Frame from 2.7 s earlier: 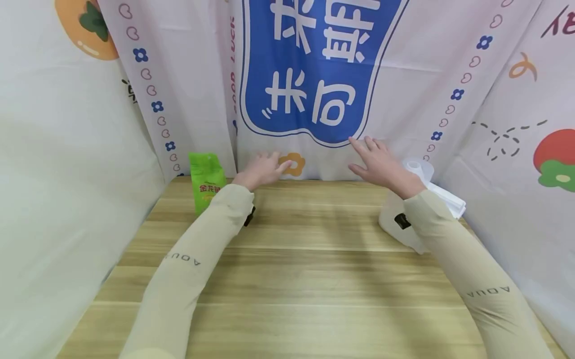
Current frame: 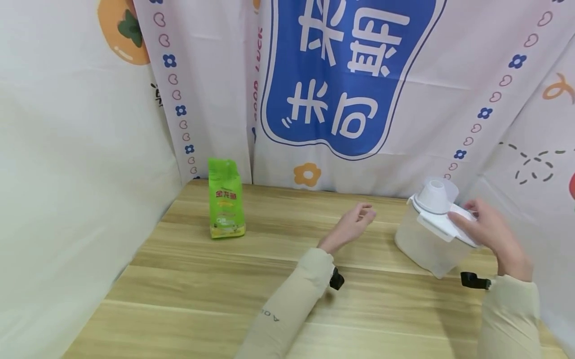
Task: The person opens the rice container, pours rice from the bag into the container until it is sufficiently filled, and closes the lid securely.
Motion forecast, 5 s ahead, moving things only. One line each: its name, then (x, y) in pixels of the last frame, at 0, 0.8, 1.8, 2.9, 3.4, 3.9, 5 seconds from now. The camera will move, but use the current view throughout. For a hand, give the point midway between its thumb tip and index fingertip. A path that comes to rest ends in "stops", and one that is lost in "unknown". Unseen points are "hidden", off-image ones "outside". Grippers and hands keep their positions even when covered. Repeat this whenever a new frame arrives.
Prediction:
translucent rice container with white lid: (435, 231) (437, 229) (424, 225) (384, 218) (360, 218) (344, 221) (327, 226)
left hand: (366, 207) (392, 218) (392, 210) (353, 205) (332, 207) (317, 212) (298, 217)
right hand: (446, 212) (449, 212) (444, 211) (401, 204) (376, 203) (357, 205) (333, 206)

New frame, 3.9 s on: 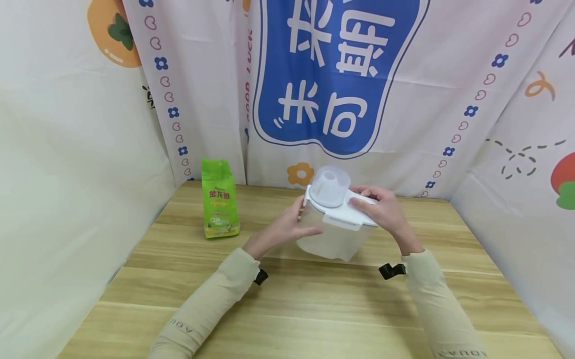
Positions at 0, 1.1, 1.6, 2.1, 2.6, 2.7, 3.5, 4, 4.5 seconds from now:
translucent rice container with white lid: (334, 217) (319, 223) stops
left hand: (309, 210) (291, 216) (289, 208) (289, 194) (292, 188) (293, 188) (293, 188) (296, 190) (297, 193)
right hand: (347, 202) (324, 203) (326, 202) (339, 205) (340, 220) (341, 221) (336, 231) stops

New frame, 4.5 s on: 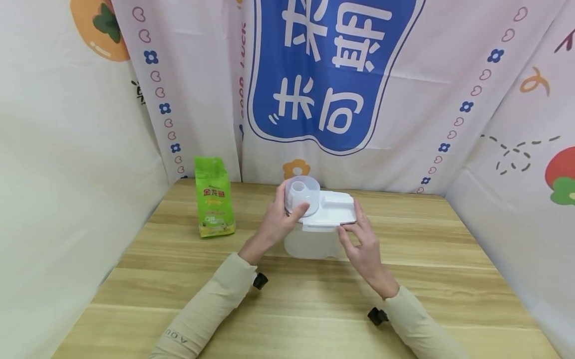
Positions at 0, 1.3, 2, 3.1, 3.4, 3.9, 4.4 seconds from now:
right hand: (332, 229) (333, 228) (333, 229) (334, 230) (334, 231) (336, 227) (341, 218)

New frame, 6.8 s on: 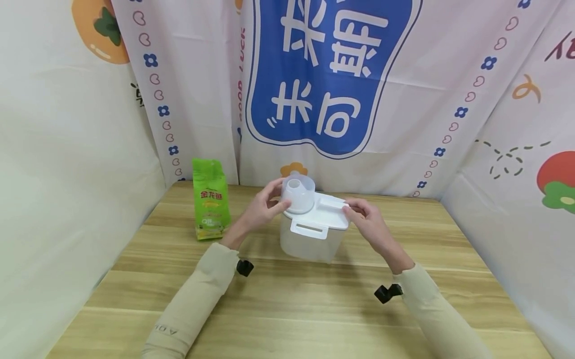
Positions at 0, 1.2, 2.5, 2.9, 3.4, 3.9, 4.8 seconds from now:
translucent rice container with white lid: (313, 223) (305, 228) (301, 229) stops
right hand: (335, 207) (326, 223) (321, 235) stops

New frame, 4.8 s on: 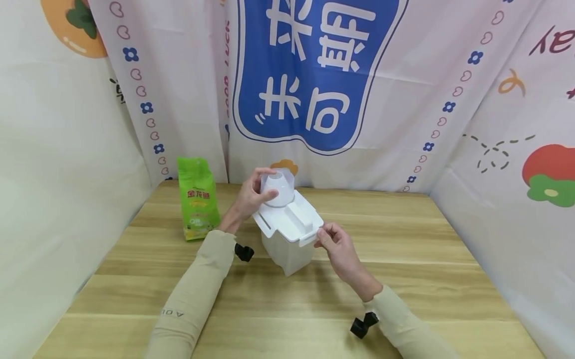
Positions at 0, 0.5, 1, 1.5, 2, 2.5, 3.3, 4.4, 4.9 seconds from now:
left hand: (268, 182) (270, 182) (269, 181) (268, 181) (262, 175) (262, 179) (265, 193) (267, 219) (264, 213)
right hand: (310, 233) (310, 233) (313, 234) (313, 232) (310, 225) (302, 229) (306, 217) (297, 178) (298, 179)

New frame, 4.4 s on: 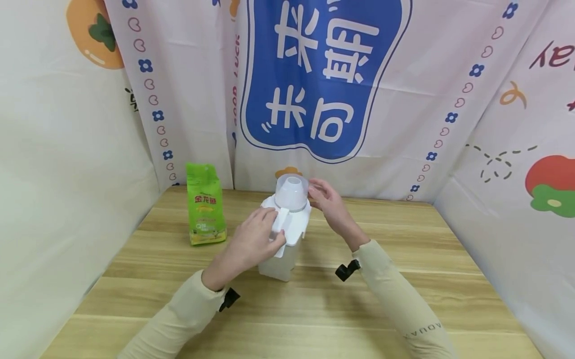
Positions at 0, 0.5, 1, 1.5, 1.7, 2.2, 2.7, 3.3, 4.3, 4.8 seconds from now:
left hand: (273, 223) (270, 218) (273, 212) (273, 209) (272, 209) (270, 204) stops
right hand: (302, 184) (303, 185) (299, 190) (299, 191) (300, 192) (304, 195) (308, 206) (305, 224) stops

